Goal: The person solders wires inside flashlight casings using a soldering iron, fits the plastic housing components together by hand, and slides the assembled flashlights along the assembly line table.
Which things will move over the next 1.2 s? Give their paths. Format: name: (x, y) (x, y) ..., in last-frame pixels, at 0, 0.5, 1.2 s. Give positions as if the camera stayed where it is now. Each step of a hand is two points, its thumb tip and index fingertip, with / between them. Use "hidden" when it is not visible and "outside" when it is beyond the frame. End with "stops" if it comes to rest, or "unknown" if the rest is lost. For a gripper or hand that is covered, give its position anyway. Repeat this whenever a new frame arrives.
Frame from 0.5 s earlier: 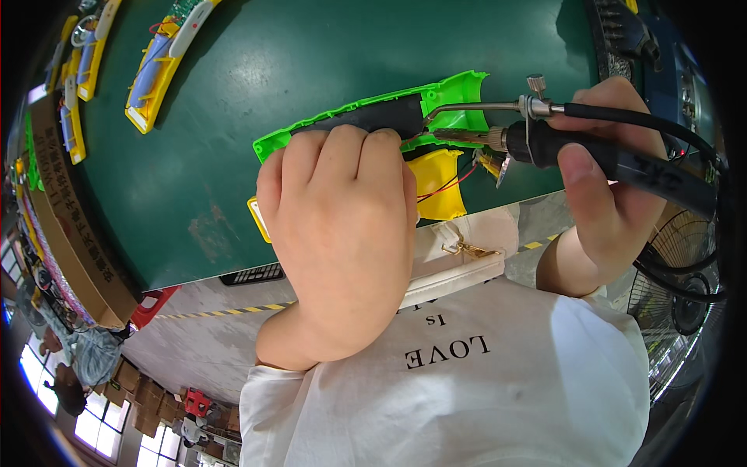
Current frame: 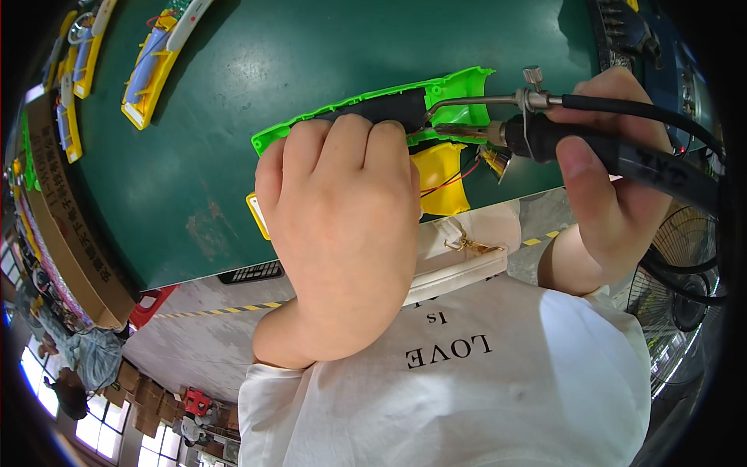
right hand: (568, 158)/(562, 114) (579, 151)/(571, 105) (589, 150)/(582, 101)

